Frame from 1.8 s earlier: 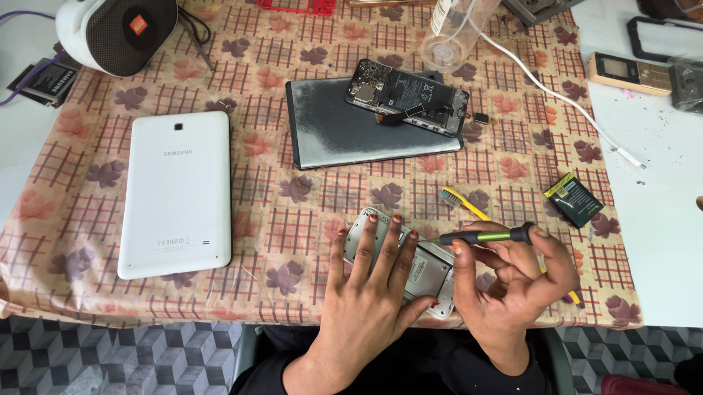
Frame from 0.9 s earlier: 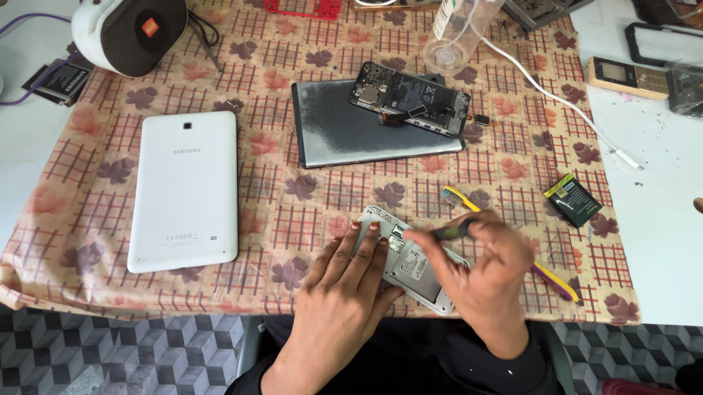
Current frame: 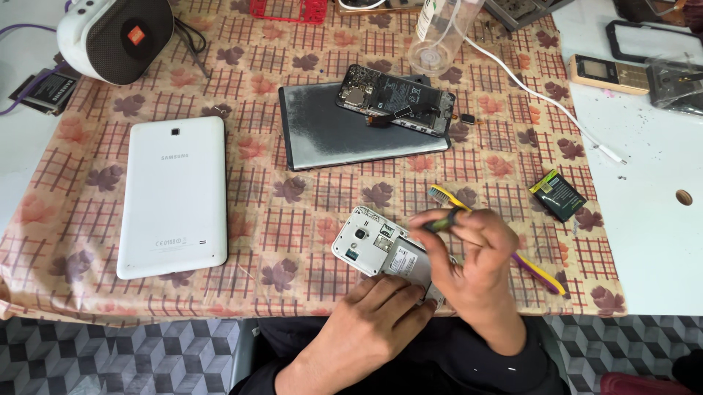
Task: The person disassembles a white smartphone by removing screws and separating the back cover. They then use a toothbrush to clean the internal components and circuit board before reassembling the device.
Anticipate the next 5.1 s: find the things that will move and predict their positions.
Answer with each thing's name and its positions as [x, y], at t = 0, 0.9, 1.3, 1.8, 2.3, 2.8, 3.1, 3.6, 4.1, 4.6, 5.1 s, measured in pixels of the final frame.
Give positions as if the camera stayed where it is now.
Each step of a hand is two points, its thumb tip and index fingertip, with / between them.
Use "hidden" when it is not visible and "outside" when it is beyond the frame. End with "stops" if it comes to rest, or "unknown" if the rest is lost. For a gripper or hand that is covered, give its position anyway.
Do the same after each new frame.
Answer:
white smartphone with back cover removed: [393, 259] [394, 259] [393, 259] [390, 256] [376, 251] stops
black and green precision screwdriver: [434, 225] [442, 229] [431, 233] [473, 219] [417, 270] [425, 278] [518, 268] [500, 264] [511, 226] [517, 233] [500, 242]
left hand: [406, 328]/[424, 305] [414, 324]/[423, 308] [412, 324]/[420, 308] [408, 322]/[421, 299] [401, 312]/[416, 289] [406, 303]/[412, 286] [404, 303]/[402, 293] [410, 299]/[402, 281] [402, 301]/[420, 271] stops
right hand: [424, 235]/[465, 219] [429, 235]/[468, 226] [422, 244]/[458, 223] [472, 232]/[531, 206] [449, 271]/[425, 268] [454, 308]/[428, 284] [516, 270]/[534, 260] [484, 276]/[536, 253] [486, 235]/[554, 221] [491, 241]/[569, 231] [472, 253]/[545, 237]

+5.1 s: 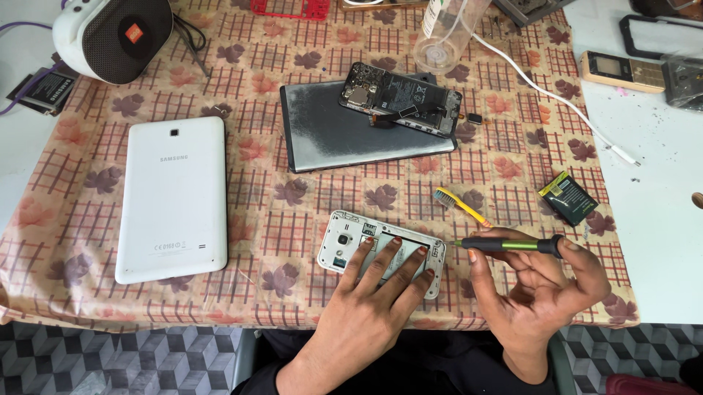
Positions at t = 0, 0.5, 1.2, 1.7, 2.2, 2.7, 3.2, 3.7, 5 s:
black and green precision screwdriver: [507, 245] [501, 245] [508, 248] [502, 244] [461, 227] [479, 215] [477, 226] [483, 214] [496, 208]
left hand: [407, 299]/[423, 274] [417, 300]/[421, 256] [432, 298]/[429, 240] [435, 298]/[423, 239] [437, 296]/[420, 240] [433, 295]/[419, 240] [435, 291]/[421, 237] [435, 291]/[428, 235] [436, 295]/[429, 234]
right hand: [479, 256]/[555, 240] [475, 257]/[549, 240] [484, 257]/[564, 249] [475, 255]/[546, 240] [448, 243]/[483, 209] [453, 221]/[522, 191] [471, 235]/[508, 217] [453, 224]/[523, 193] [476, 208]/[532, 203]

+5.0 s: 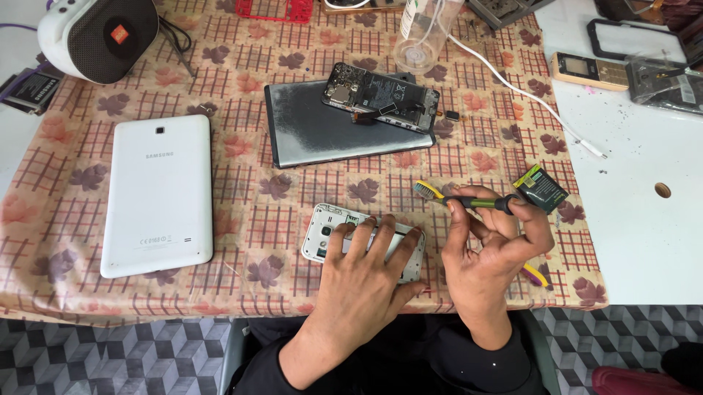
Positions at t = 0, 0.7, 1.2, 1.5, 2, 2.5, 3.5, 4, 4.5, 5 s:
white smartphone with back cover removed: [364, 242] [365, 243] [360, 228] stops
black and green precision screwdriver: [475, 202] [474, 195] [502, 244] [486, 252] [481, 252] [481, 257] [482, 263] [484, 273] [460, 257] [450, 254]
left hand: [422, 289]/[413, 229] [417, 292]/[405, 230] [399, 263]/[398, 227] stops
right hand: [457, 203]/[507, 196] [459, 203]/[504, 189] [486, 245]/[557, 238] [472, 261]/[540, 246] [463, 259]/[524, 248] [466, 264]/[525, 247] [463, 263]/[532, 253] [467, 270]/[528, 268] [448, 272]/[495, 248] [423, 263]/[475, 231]

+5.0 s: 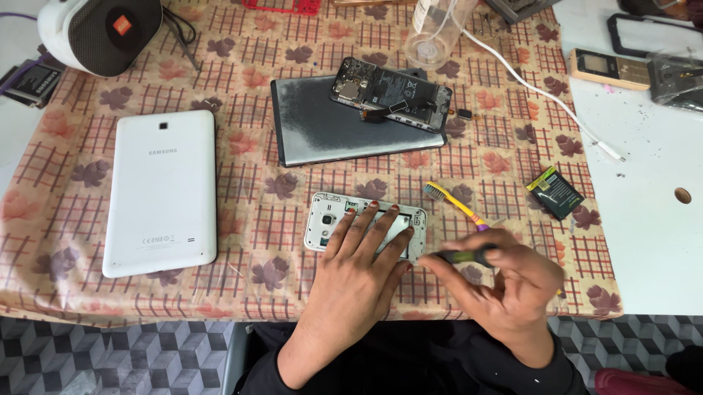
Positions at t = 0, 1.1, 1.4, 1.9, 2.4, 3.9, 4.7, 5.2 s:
white smartphone with back cover removed: [366, 229] [365, 226] [362, 225] [362, 226] [364, 229] [380, 219] stops
black and green precision screwdriver: [458, 256] [444, 253] [441, 248] [482, 235] [494, 216] [454, 243] [448, 255] [445, 238]
left hand: [405, 267]/[407, 231] [403, 263]/[399, 235] [400, 263]/[400, 231] [415, 284]/[416, 245] [413, 291]/[406, 265] [367, 296]/[405, 263] [368, 291]/[395, 258] [367, 289]/[400, 255]
right hand: [430, 264]/[485, 234] [440, 258]/[472, 230] [420, 264]/[458, 242] [454, 233]/[539, 216] [471, 219]/[540, 212] [438, 253]/[494, 225] [407, 257]/[478, 233] [436, 237]/[486, 226]

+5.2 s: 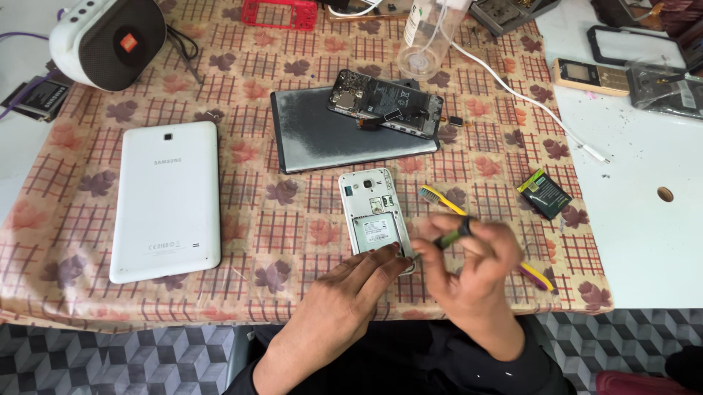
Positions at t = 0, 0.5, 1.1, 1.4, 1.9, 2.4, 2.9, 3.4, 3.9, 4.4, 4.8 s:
black and green precision screwdriver: [442, 241] [437, 255] [456, 250] [452, 263] [453, 254] [443, 258] [457, 253] [434, 261] [456, 253] [467, 243] [529, 221]
left hand: [366, 294]/[398, 259] [368, 298]/[397, 261] [377, 299]/[400, 271] [397, 299]/[397, 275] [391, 297]/[397, 275] [386, 296]/[392, 272] [390, 295]/[399, 267] [392, 295]/[400, 260] [406, 276]/[406, 259] [386, 273]/[392, 258] [422, 249]/[434, 230]
right hand: [432, 240]/[480, 228] [426, 268]/[451, 241] [431, 263]/[478, 241] [428, 272]/[483, 254] [426, 247]/[517, 241] [424, 268]/[479, 242] [440, 280]/[500, 237] [427, 274]/[459, 245] [441, 276]/[499, 237] [464, 257]/[508, 225] [526, 230]/[598, 211]

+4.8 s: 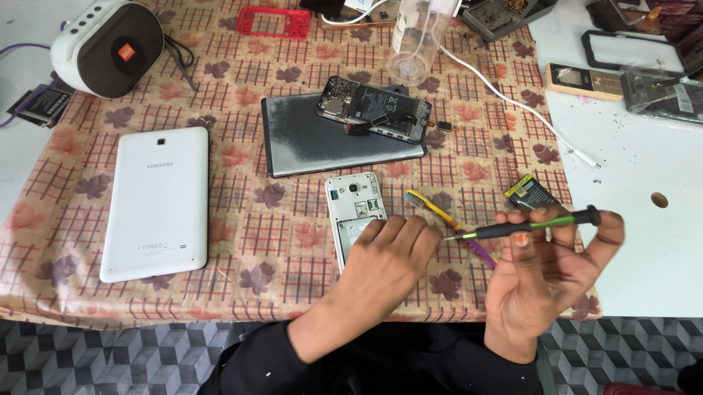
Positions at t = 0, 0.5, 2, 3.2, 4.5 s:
black and green precision screwdriver: [521, 226] [424, 259] [378, 273] [360, 269] [372, 269]
left hand: [415, 253]/[427, 234] [338, 264]/[348, 240] [343, 269]/[348, 251] [343, 280]/[344, 263] [345, 280]/[348, 267]
right hand: [517, 235]/[591, 216] [421, 270]/[468, 235] [369, 284]/[404, 253] [356, 290]/[370, 255] [366, 286]/[387, 256]

